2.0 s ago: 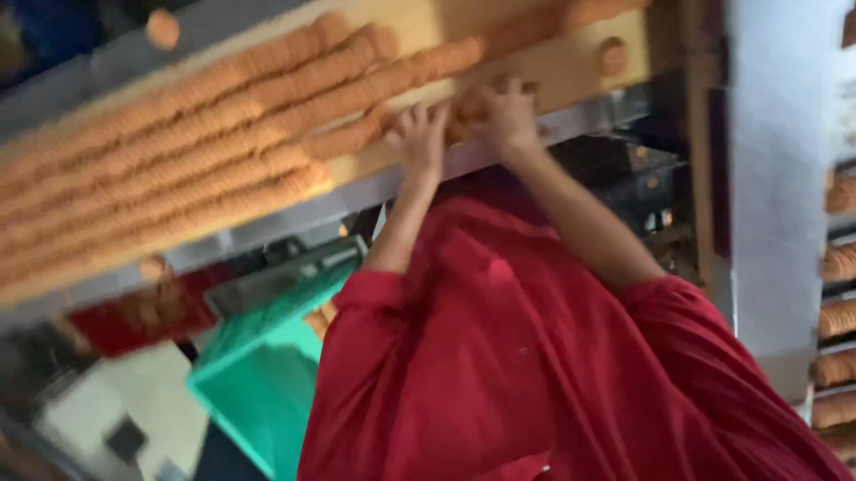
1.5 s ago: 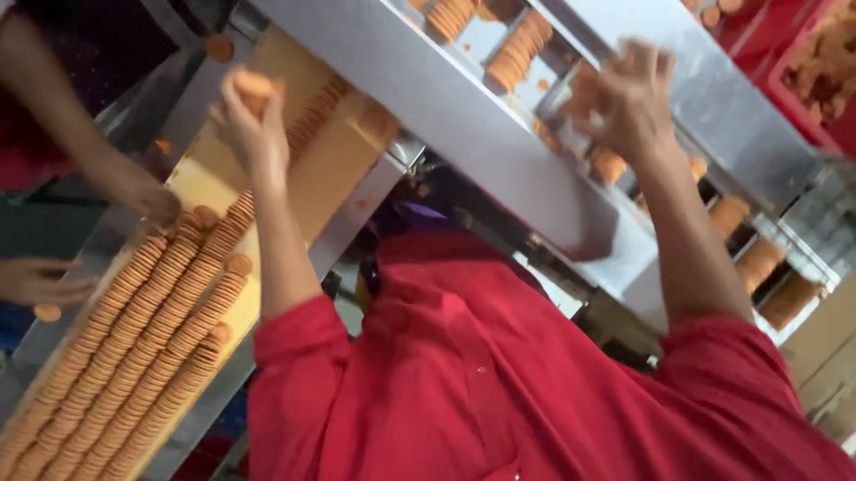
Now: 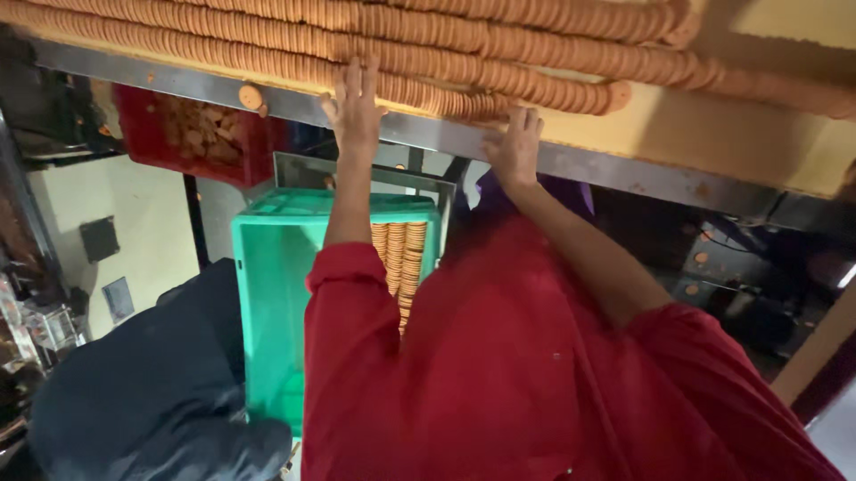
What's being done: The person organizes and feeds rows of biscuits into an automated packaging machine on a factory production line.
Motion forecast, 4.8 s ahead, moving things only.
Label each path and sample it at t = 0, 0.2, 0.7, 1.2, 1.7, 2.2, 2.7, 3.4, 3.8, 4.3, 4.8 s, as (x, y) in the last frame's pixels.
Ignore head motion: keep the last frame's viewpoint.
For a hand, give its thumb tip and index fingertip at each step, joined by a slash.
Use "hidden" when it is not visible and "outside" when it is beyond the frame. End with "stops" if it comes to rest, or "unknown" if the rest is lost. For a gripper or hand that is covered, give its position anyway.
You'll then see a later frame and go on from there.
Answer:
stack of round biscuits: (421, 96) (421, 96) (432, 102) (452, 98) (506, 116) (501, 113) (497, 133) outside outside hidden hidden
stack of round biscuits: (479, 106) (479, 106) (496, 115) (496, 108) (551, 122) (554, 114) (566, 151) outside outside hidden hidden
left hand: (385, 108)/(370, 62) (387, 106)/(381, 64) (398, 108)/(396, 70) (458, 112)/(471, 79) (494, 132)/(506, 98) (515, 132)/(527, 103) (525, 141)/(510, 116) outside outside (542, 138)/(551, 86) (561, 137)/(577, 93)
right hand: (490, 141)/(508, 113) (483, 140)/(512, 101) (506, 134)/(534, 102) (500, 131)/(505, 93) (551, 150)/(556, 108) (526, 138)/(543, 101) (556, 168)/(567, 149) outside outside (651, 164)/(703, 130) (657, 155)/(695, 110)

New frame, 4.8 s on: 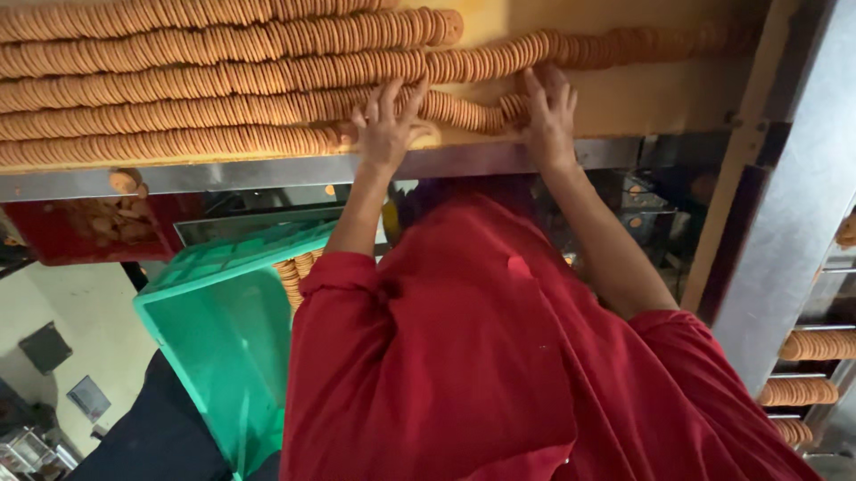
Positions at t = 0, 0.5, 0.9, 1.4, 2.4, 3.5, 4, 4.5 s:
stack of round biscuits: (448, 110) (460, 104) (471, 114) (448, 104) (840, 283) hidden hidden hidden
stack of round biscuits: (508, 112) (507, 108) (511, 113) (525, 95) outside hidden hidden hidden
stack of round biscuits: hidden hidden hidden hidden hidden (342, 150) (369, 148) (411, 150)
stack of round biscuits: hidden hidden hidden hidden hidden (406, 156) (419, 151) (454, 150)
left hand: (431, 127)/(424, 84) (459, 127)/(464, 84) (453, 130)/(461, 98) (477, 106)/(462, 92) (815, 311)/(815, 312) (363, 182)/(345, 167) (349, 152)/(348, 135) (424, 162)/(428, 136)
right hand: (519, 120)/(533, 73) (512, 139)/(522, 84) (520, 126)/(522, 100) (512, 121)/(514, 94) outside (454, 181)/(468, 165) (442, 165)/(432, 138) (433, 170)/(448, 136)

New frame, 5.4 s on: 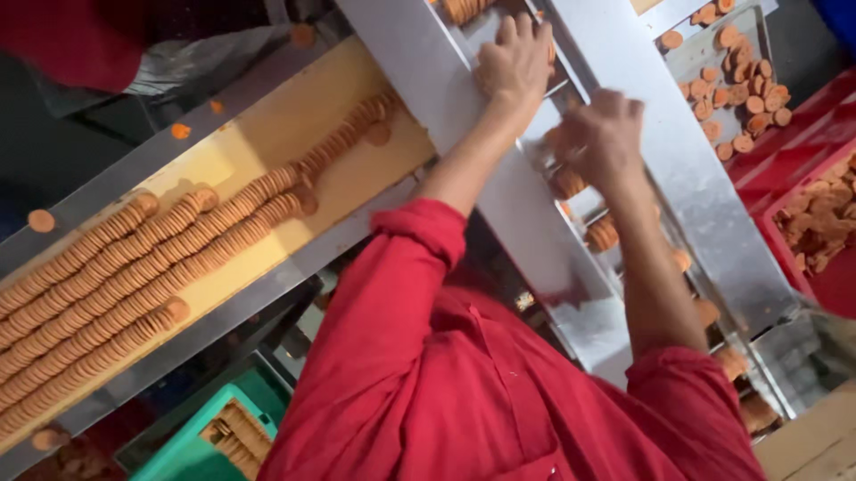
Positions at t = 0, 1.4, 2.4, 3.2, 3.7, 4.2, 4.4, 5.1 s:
stack of round biscuits: hidden (284, 235) (258, 228) hidden hidden hidden hidden hidden
stack of round biscuits: hidden (318, 215) (308, 207) (565, 89) hidden hidden hidden hidden
stack of round biscuits: hidden hidden hidden hidden (157, 360) (192, 331) (218, 323) (231, 324)
stack of round biscuits: hidden hidden hidden hidden (212, 324) (242, 305) (268, 292) (279, 298)
left hand: (542, 67)/(535, 22) (280, 250)/(272, 230) (280, 221)/(256, 208) unknown
right hand: (556, 139)/(561, 124) (329, 234)/(316, 206) (307, 220)/(306, 206) (541, 116)/(555, 72) (307, 300)/(307, 287) (266, 313)/(241, 290) (290, 294)/(274, 272) (288, 307)/(283, 275)

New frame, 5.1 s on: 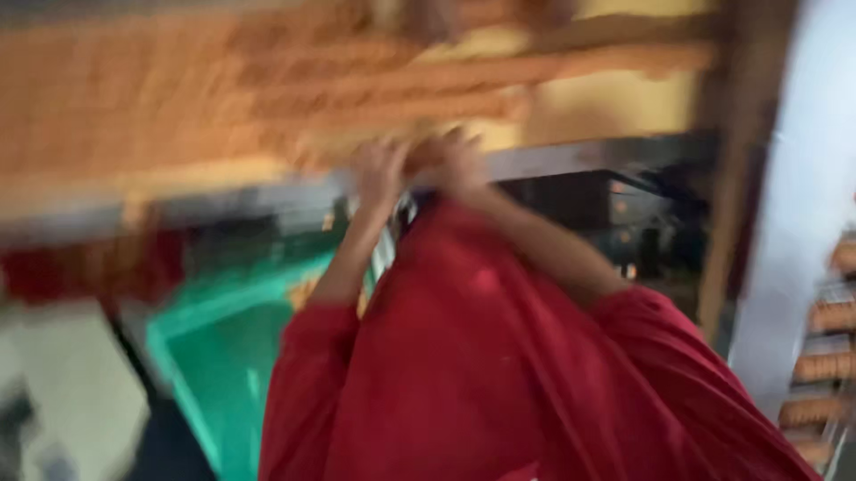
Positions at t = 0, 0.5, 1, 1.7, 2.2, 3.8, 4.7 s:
stack of round biscuits: (385, 158) outside outside hidden hidden hidden hidden
stack of round biscuits: (431, 152) outside outside hidden hidden hidden hidden
stack of round biscuits: hidden hidden hidden (460, 128) (479, 135) hidden hidden
left hand: (405, 154)/(406, 133) outside outside (443, 154)/(437, 125) (461, 151)/(463, 121) (829, 186)/outside (402, 192)/(395, 165)
right hand: (426, 165)/(434, 130) outside outside (577, 138)/(595, 115) (551, 140)/(547, 112) outside (417, 198)/(424, 176)

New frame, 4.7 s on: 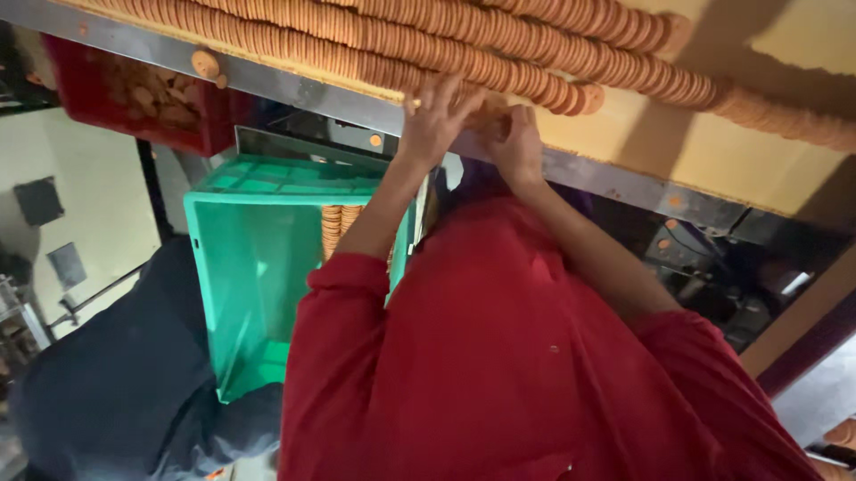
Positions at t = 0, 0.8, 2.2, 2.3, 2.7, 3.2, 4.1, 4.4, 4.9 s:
stack of round biscuits: (435, 91) (498, 128) outside outside hidden hidden hidden hidden hidden
stack of round biscuits: (490, 112) (545, 141) outside outside hidden hidden hidden hidden hidden
stack of round biscuits: hidden hidden hidden hidden (592, 109) (559, 120) (558, 127) (799, 154) outside
stack of round biscuits: hidden hidden hidden hidden (658, 131) (619, 138) (668, 164) outside outside
left hand: (468, 124)/(477, 90) (507, 143)/(521, 115) outside outside (593, 191)/(601, 166) (526, 133)/(539, 101) (583, 139)/(590, 133) (790, 172)/(813, 125) outside
right hand: (484, 135)/(501, 115) (522, 159)/(550, 125) outside outside (745, 246)/(775, 235) (630, 170)/(661, 134) (647, 178)/(671, 160) outside outside

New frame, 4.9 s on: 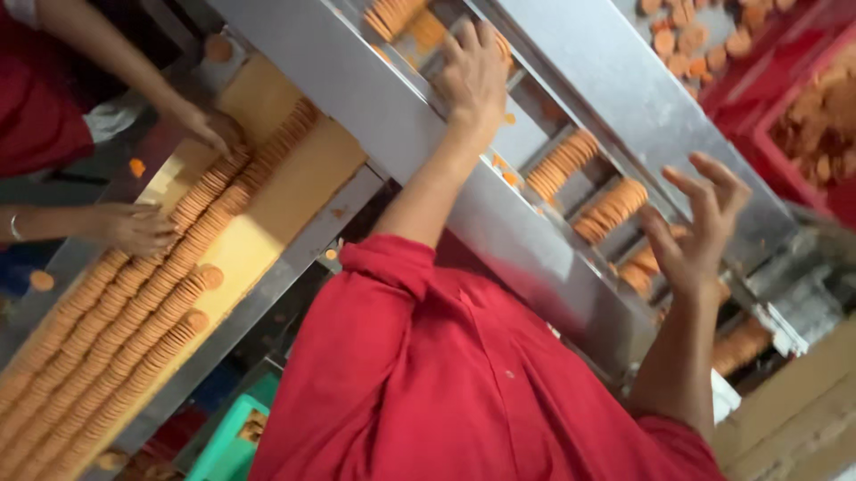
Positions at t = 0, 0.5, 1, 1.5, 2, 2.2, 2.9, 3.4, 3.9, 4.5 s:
stack of round biscuits: hidden (56, 413) (63, 390) (111, 372) (177, 333) (185, 301) (551, 194) hidden hidden hidden
stack of round biscuits: hidden (113, 366) (131, 346) (157, 340) (212, 300) (565, 257) hidden hidden hidden hidden
left hand: (506, 62)/(486, 33) (266, 311)/(238, 302) (136, 370)/(94, 359) (195, 337)/(177, 319) (212, 314)/(183, 309) (217, 292)/(184, 276) (551, 179)/(542, 138) (540, 297)/(543, 251) (203, 344)/(154, 332) (226, 311)/(194, 287)
right hand: (637, 217)/(663, 185) (289, 306)/(288, 298) (181, 343)/(163, 319) (207, 338)/(186, 314) (245, 311)/(231, 287) (538, 279)/(540, 254) (734, 323)/(760, 305) (550, 279)/(551, 264) (259, 294)/(243, 267) (235, 301)/(224, 272)

